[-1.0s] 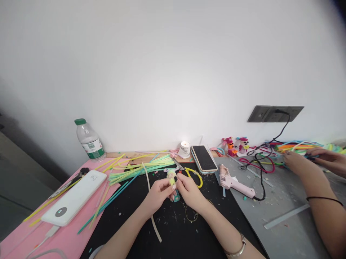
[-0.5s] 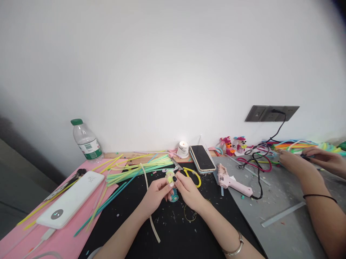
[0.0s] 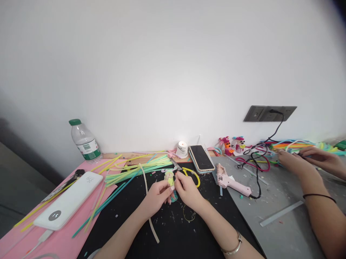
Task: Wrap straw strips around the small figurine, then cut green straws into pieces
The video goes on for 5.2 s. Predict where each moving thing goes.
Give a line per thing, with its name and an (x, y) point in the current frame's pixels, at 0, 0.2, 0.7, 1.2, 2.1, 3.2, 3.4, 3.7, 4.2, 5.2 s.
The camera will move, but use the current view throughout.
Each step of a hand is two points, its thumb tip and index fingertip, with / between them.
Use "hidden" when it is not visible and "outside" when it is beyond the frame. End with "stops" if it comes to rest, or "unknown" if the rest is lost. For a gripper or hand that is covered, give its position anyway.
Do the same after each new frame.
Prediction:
left hand: (175, 186)/(173, 195) (174, 186)/(173, 195) (171, 180)/(171, 188) (173, 182)/(173, 187) (172, 180)/(170, 186) (168, 178)/(167, 189) (169, 179)/(168, 189) (169, 179)/(168, 190) (167, 177)/(169, 188) (170, 179)/(168, 189)
right hand: (175, 179)/(179, 185) (175, 179)/(179, 185) (175, 176)/(179, 185) (175, 177)/(180, 185) (174, 179)/(179, 188) (173, 178)/(176, 187) (173, 178)/(175, 187) (172, 181)/(177, 190) (172, 179)/(174, 190) (174, 176)/(175, 187)

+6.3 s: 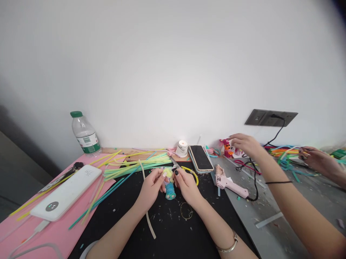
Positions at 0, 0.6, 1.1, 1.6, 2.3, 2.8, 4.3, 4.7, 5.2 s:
left hand: (167, 173)/(167, 178) (169, 174)/(165, 184) (171, 178)/(167, 186) (167, 172)/(169, 181) (171, 176)/(171, 178) (167, 174)/(166, 182) (172, 176)/(172, 174) (170, 175)/(171, 171) (169, 175)/(168, 183)
right hand: (176, 173)/(175, 181) (172, 178)/(175, 187) (171, 184)/(175, 188) (174, 175)/(176, 185) (174, 176)/(175, 184) (172, 177)/(172, 186) (176, 173)/(178, 185) (176, 172)/(178, 182) (177, 172)/(177, 182)

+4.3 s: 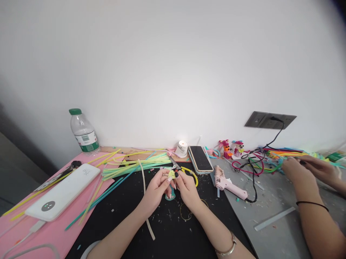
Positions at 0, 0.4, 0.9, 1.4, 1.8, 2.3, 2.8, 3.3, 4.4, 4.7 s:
small light green pipe cleaner piece: (171, 175) (172, 175) (171, 177) (170, 176) (173, 181) (168, 174) (171, 175) (171, 188) (168, 186) (169, 181)
left hand: (172, 177)/(172, 175) (170, 176)/(171, 172) (169, 176)/(168, 184) (172, 178)/(170, 181) (170, 182)/(172, 182) (167, 174)/(168, 172) (160, 170)/(163, 172) (162, 171)/(161, 179) (161, 174)/(154, 185) (170, 180)/(172, 181)
right hand: (176, 174)/(178, 186) (176, 173)/(178, 183) (177, 173)/(177, 183) (174, 175)/(177, 184) (175, 173)/(178, 183) (172, 178)/(174, 181) (177, 174)/(175, 172) (172, 184)/(168, 184) (171, 189)/(178, 191) (173, 184)/(174, 185)

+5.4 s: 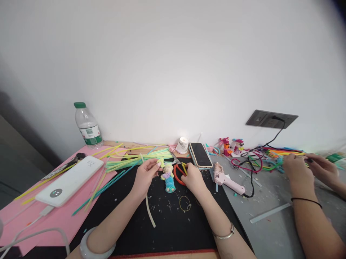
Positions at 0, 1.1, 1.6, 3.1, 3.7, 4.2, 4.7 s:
small light green pipe cleaner piece: (161, 163) (153, 159) (153, 159) (155, 160) (156, 160) (158, 160) (159, 162)
scissors with yellow and orange handles: (180, 168) (174, 172) (173, 173) (174, 173) (175, 173) (177, 169) (175, 173)
left hand: (162, 163)/(160, 162) (156, 160)/(152, 159) (157, 161)/(153, 160) (158, 161)/(158, 165) (160, 162)/(159, 167) (160, 161)/(161, 166) (162, 163)/(161, 170)
right hand: (185, 176)/(185, 169) (171, 178)/(178, 177) (172, 179)/(178, 178) (171, 184)/(178, 178) (173, 182)/(181, 181) (174, 179)/(181, 175) (175, 182)/(180, 181)

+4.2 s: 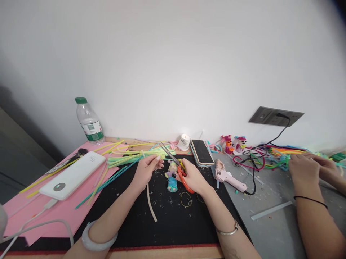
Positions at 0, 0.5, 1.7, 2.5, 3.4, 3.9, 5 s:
left hand: (162, 157)/(163, 162) (163, 159)/(163, 167) (164, 160)/(164, 163) (158, 156)/(156, 155) (159, 156)/(158, 157) stops

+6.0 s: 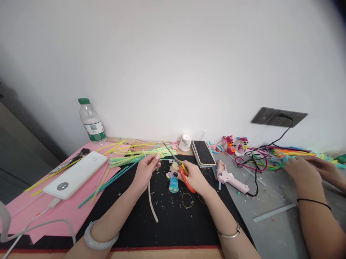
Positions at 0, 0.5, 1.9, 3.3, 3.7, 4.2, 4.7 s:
right hand: (176, 174)/(185, 173) (175, 180)/(181, 177) (176, 180)/(180, 176) (180, 168)/(188, 172) (179, 170)/(186, 171) (177, 174)/(184, 174) (175, 179)/(180, 176)

